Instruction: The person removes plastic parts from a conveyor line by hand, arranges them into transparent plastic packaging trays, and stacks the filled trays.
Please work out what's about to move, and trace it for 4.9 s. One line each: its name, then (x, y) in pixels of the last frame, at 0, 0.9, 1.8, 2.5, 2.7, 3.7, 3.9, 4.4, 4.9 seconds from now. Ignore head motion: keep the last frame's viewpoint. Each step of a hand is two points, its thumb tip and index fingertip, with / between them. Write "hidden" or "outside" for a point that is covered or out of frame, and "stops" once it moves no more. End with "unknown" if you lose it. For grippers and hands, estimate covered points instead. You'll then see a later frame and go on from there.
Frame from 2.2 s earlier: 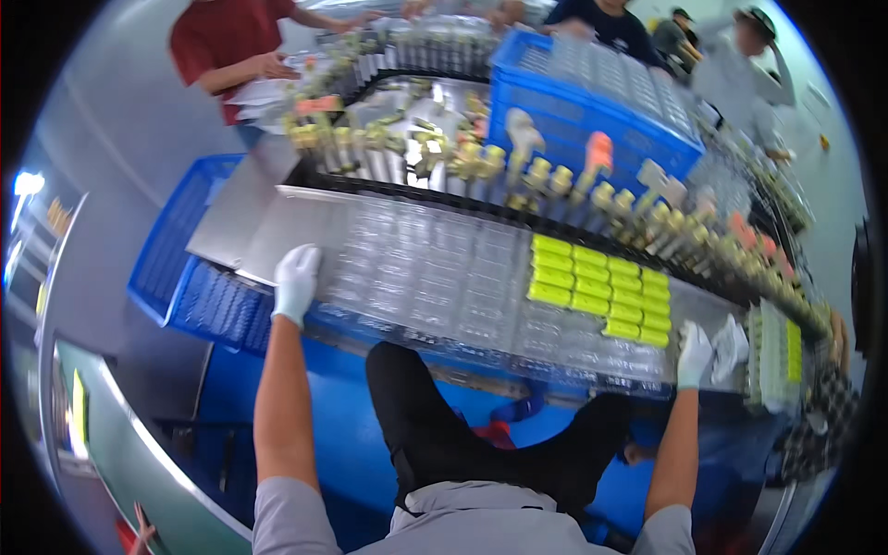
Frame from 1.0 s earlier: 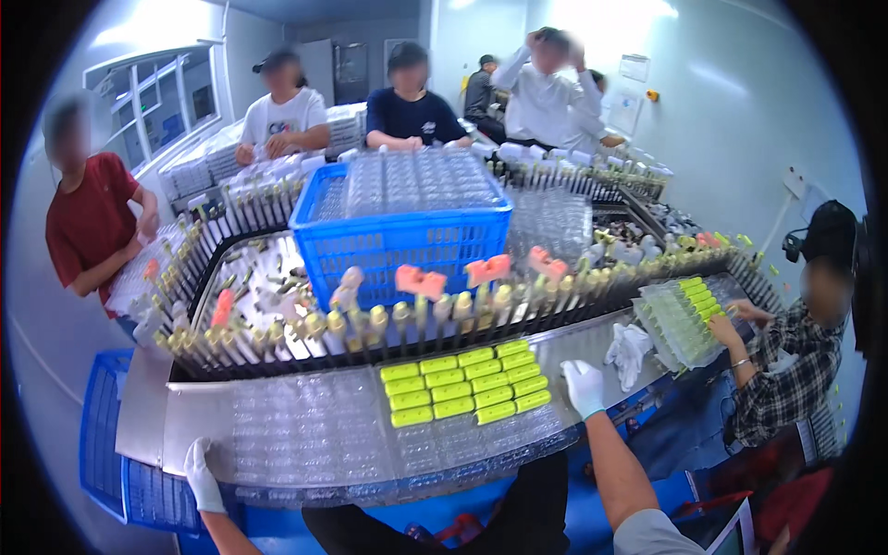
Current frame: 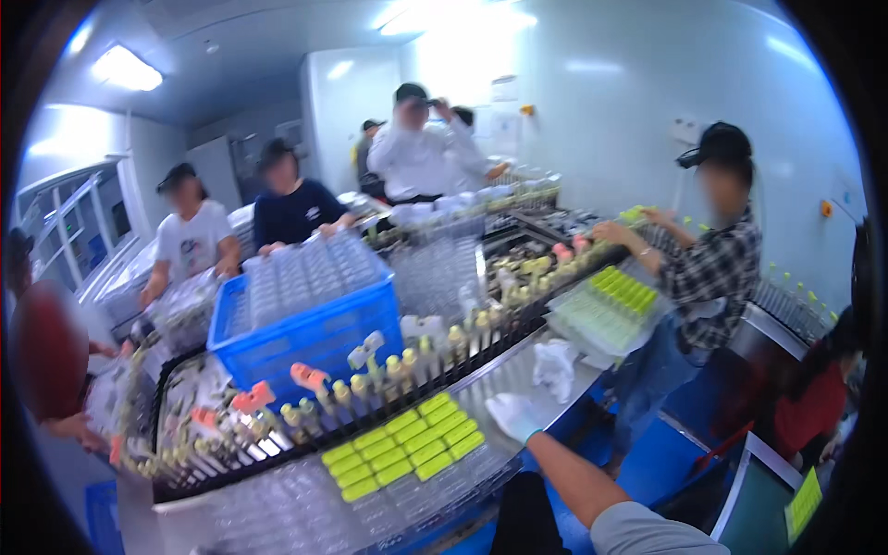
neon yellow plastic shell: hidden hidden hidden hidden hidden hidden (513, 285) (449, 357) (402, 477)
left hand: (193, 552)/(198, 548) (199, 552)/(204, 548) outside/(185, 554) outside (190, 542)/(186, 540) (521, 289)/(505, 280) (506, 287)/(485, 285) (445, 381)/(430, 357) (404, 490)/(393, 475)
right hand: (483, 402)/(488, 408) (500, 396)/(503, 401) (502, 393)/(502, 395) (475, 416)/(482, 420) (474, 415)/(479, 416) (482, 411)/(478, 413) (488, 412)/(485, 413) stops

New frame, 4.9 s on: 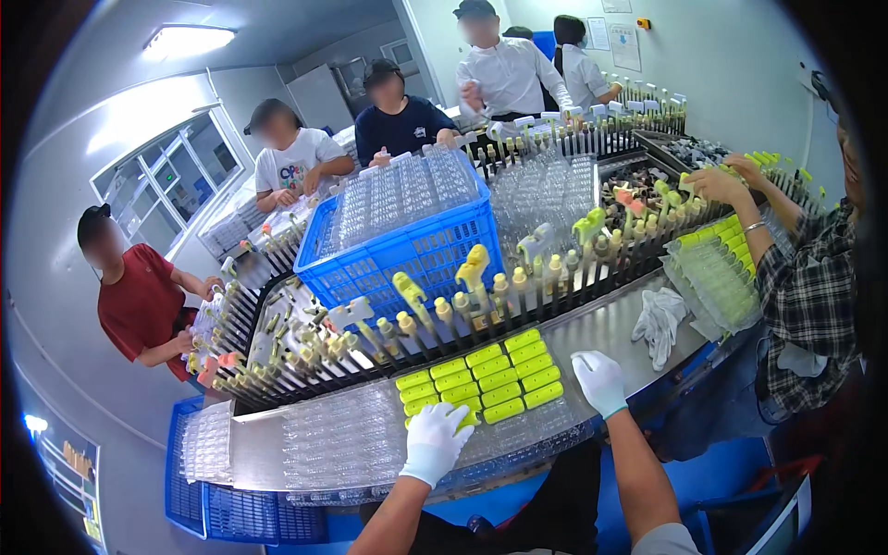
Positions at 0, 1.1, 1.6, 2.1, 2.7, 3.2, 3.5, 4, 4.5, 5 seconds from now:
neon yellow plastic shell: hidden hidden hidden hidden (650, 208) (595, 226) (545, 242) (396, 427) (431, 433) (427, 436)
neon yellow plastic shell: hidden hidden hidden hidden hidden hidden hidden (638, 200) (572, 222) (544, 408)
left hand: (470, 428)/(464, 412) (480, 429)/(468, 422) (482, 430)/(469, 417) (481, 415)/(472, 404) (646, 220)/(645, 195) (601, 203)/(576, 206) (557, 254)/(540, 227) (413, 435)/(397, 414) (442, 441)/(435, 430) (439, 434)/(433, 424)
right hand: (579, 360)/(577, 358) (577, 358)/(574, 356) (577, 356)/(576, 355) (574, 359)/(572, 358) (567, 362)/(564, 361) (570, 357)/(568, 357) (628, 268)/(627, 263) (634, 208)/(650, 197) (572, 245)/(591, 231) (557, 406)/(555, 392)

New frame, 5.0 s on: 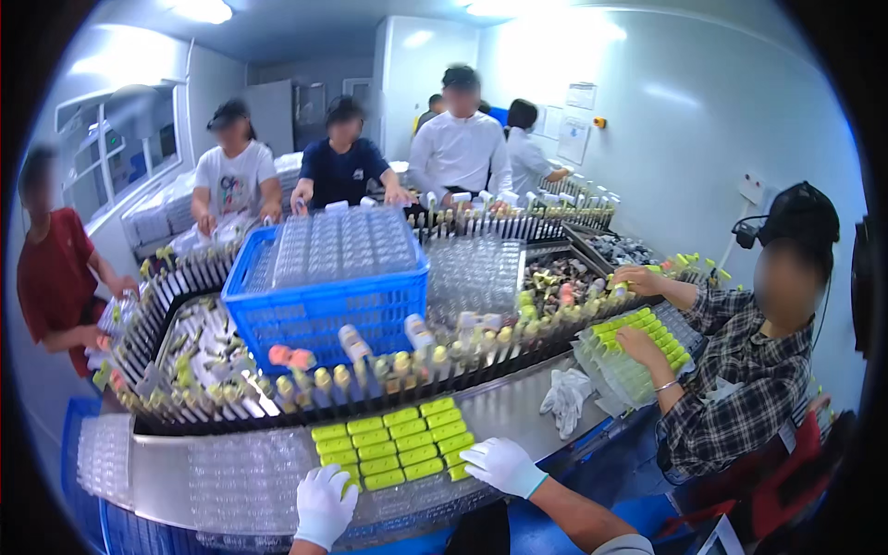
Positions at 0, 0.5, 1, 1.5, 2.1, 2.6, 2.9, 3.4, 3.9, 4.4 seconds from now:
neon yellow plastic shell: hidden hidden hidden (509, 294) (446, 475) (429, 488) stops
neon yellow plastic shell: hidden hidden hidden hidden hidden hidden hidden (563, 271) (388, 488) hidden
left hand: (355, 488)/(349, 478) (539, 377)/(542, 361) (572, 315)/(558, 301) (522, 310)/(498, 293) (453, 484)/(444, 470) (431, 493)/(422, 487) (422, 494)/(416, 482) (353, 514)/(345, 502) (363, 520)/(354, 507) (399, 495)/(392, 481)
right hand: (469, 468)/(466, 455) (511, 427)/(509, 433) (509, 433)/(509, 437) (523, 408)/(525, 399) (515, 424)/(510, 423) (542, 356)/(541, 351) (578, 302)/(583, 297) (552, 278)/(568, 278) (396, 502)/(402, 488) (446, 467)/(450, 466)

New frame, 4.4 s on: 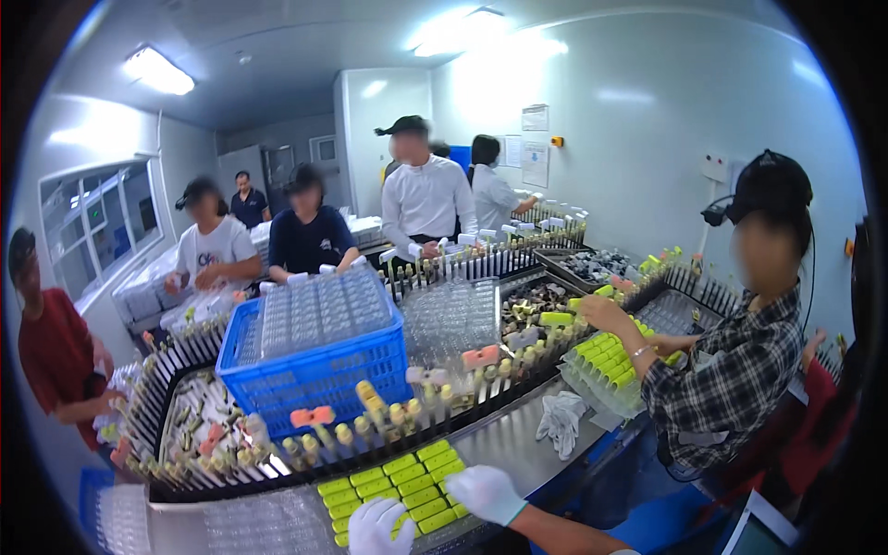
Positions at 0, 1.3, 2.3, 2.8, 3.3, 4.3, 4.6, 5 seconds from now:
neon yellow plastic shell: hidden (426, 488) (381, 535) hidden hidden (364, 531) stops
neon yellow plastic shell: hidden hidden hidden (522, 327) (504, 388) (454, 517) (442, 526) (448, 507)
neon yellow plastic shell: hidden hidden hidden hidden (506, 331) (479, 503) (462, 514) (480, 495)
left hand: (412, 520)/(404, 509) (434, 501)/(421, 482) (383, 535)/(378, 528) (522, 346)/(508, 333) (472, 325)/(448, 331) (460, 526)/(450, 519) (441, 499)/(436, 487) (432, 379)/(419, 371)
right hand: (453, 491)/(456, 490) (513, 447)/(514, 448) (517, 447)/(517, 449) (515, 452)/(517, 458) (517, 412)/(516, 412) (475, 513)/(478, 494) (469, 515)/(467, 508) (494, 463)/(493, 460)

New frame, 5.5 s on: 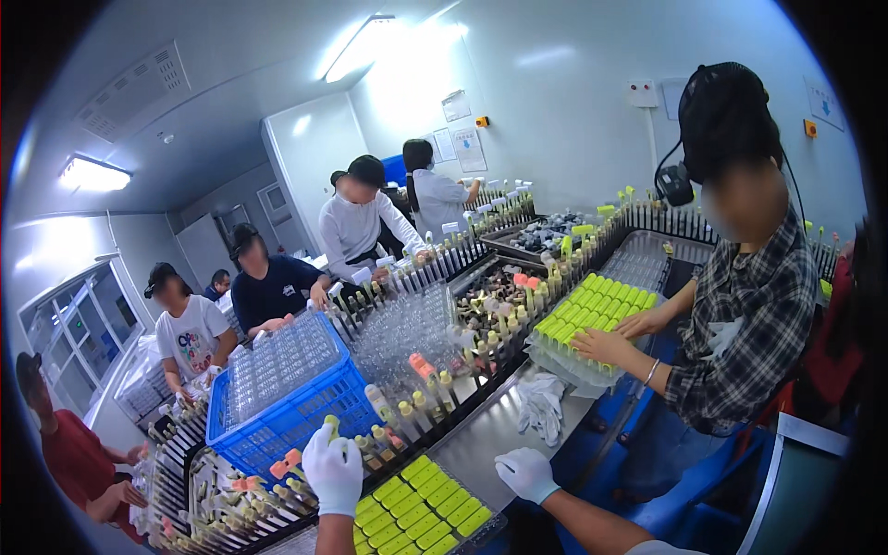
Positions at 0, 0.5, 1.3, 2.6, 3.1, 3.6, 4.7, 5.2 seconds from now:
neon yellow plastic shell: hidden hidden (511, 315) outside outside hidden outside outside
neon yellow plastic shell: hidden hidden (533, 282) outside outside hidden outside outside
left hand: (349, 443)/(346, 446) (343, 471)/(339, 462) (518, 324)/(512, 309) outside outside (403, 486)/(405, 469) (355, 421)/(332, 425) (295, 453)/(278, 459)
right hand: (498, 465)/(498, 463) (497, 459)/(498, 460) (522, 406)/(521, 400) outside outside (444, 504)/(440, 500) (496, 546)/(489, 530) (485, 540)/(476, 520)

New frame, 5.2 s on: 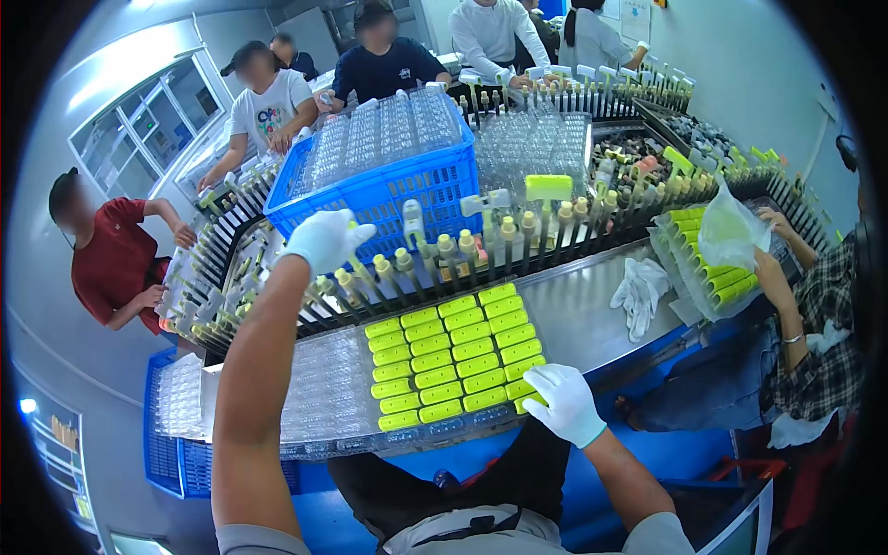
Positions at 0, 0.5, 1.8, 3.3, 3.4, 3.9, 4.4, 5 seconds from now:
neon yellow plastic shell: (352, 226) (500, 406) (502, 415) stops
neon yellow plastic shell: (548, 187) (548, 187) (323, 253) hidden hidden hidden hidden (365, 456)
neon yellow plastic shell: (679, 161) (679, 161) (467, 191) hidden hidden hidden hidden (409, 450)
clear plastic packaging tray: (179, 394) (179, 394) (179, 394) (179, 394) (179, 394) (175, 398) (167, 392) (281, 397)
thin white liner sheet: hidden hidden hidden (165, 418) (165, 418) (184, 407) (162, 393) (398, 369)
left hand: (373, 229)/(349, 234) (505, 419)/(499, 397) (331, 263)/(304, 251) (236, 403)/(229, 402) (199, 408)/(192, 409) (185, 416)/(185, 421) (167, 435)/(167, 435) (301, 465)/(294, 468)
right hand: (527, 403)/(531, 377) (533, 394)/(540, 371) (482, 209)/(505, 194) (414, 430)/(398, 400) (355, 432)/(335, 409) (218, 398)/(210, 382) (237, 402)/(236, 400) (536, 367)/(527, 362)

